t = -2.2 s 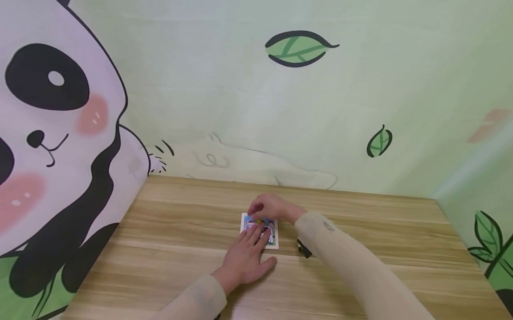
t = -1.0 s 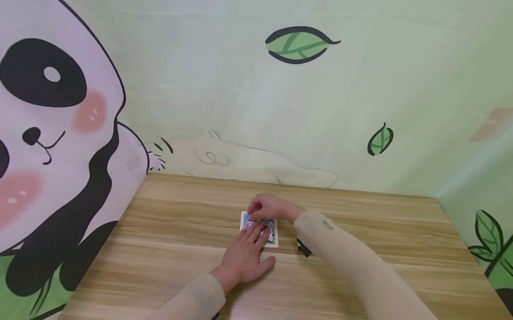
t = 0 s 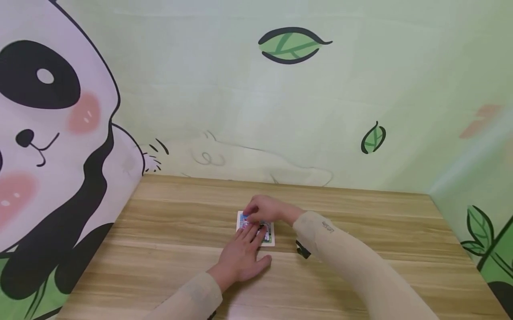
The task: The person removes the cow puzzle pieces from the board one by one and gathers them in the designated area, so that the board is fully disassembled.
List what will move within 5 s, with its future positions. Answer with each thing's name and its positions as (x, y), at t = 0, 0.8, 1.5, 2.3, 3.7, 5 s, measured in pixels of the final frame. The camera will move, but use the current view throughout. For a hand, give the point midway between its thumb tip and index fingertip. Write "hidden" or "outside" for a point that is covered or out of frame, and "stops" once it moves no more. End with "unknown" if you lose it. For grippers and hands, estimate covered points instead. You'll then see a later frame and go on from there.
blue corner puzzle piece with cow's head: (244, 218) (245, 218) (245, 217) (253, 212) (293, 215) (293, 218)
right hand: (245, 213) (243, 211) (242, 210) (252, 203) (286, 206) (278, 202)

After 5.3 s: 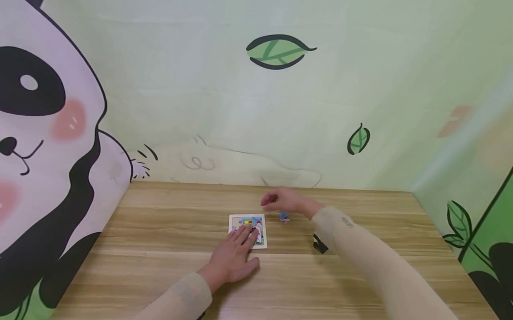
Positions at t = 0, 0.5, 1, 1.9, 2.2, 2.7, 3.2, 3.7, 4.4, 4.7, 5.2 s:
puzzle piece with yellow balloon: (247, 221) (247, 221) (247, 221) (248, 221) (247, 221) (246, 220) (246, 221) (246, 221) (249, 218) (257, 217) (278, 215)
right hand: (260, 203) (251, 208) (247, 211) (244, 213) (242, 213) (242, 215) (241, 216) (241, 216) (243, 212) (251, 208) (270, 208)

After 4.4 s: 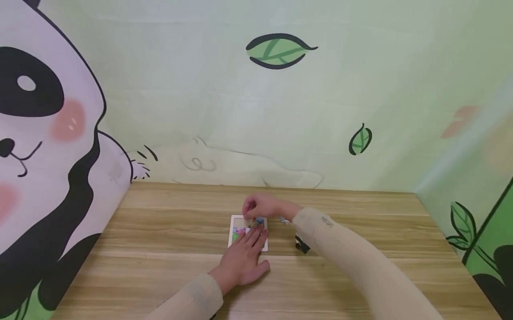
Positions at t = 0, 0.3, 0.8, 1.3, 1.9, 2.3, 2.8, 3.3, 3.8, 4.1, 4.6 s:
puzzle piece with yellow balloon: (249, 220) (257, 218) (279, 217) (294, 216) (299, 220) stops
right hand: (243, 213) (251, 209) (271, 209) (284, 210) (289, 212) (288, 212) (289, 211) (291, 212) (277, 208) (268, 208) (259, 211)

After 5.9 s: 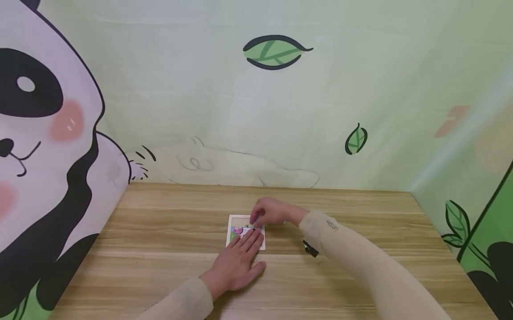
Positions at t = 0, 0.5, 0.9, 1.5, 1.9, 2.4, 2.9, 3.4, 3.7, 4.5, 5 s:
blue corner puzzle piece with cow's tail: (257, 222) (258, 221) (257, 221) (256, 219) (260, 219) (276, 215) (298, 216) (310, 219) stops
right hand: (251, 219) (252, 220) (251, 219) (251, 216) (256, 212) (270, 207) (289, 208) (301, 209) (303, 210) (300, 210) (305, 214)

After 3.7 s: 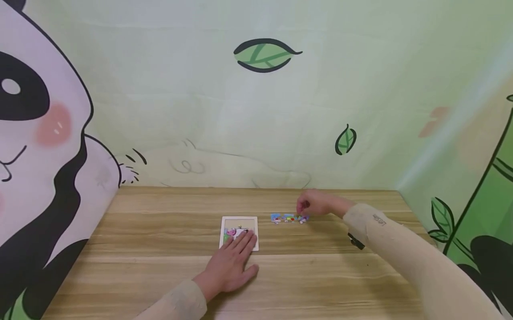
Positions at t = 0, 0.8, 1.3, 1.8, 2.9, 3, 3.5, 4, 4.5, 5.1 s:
right hand: (295, 210) (293, 210) (297, 214) (294, 212) (243, 211) (240, 212) (234, 219) (232, 224) stops

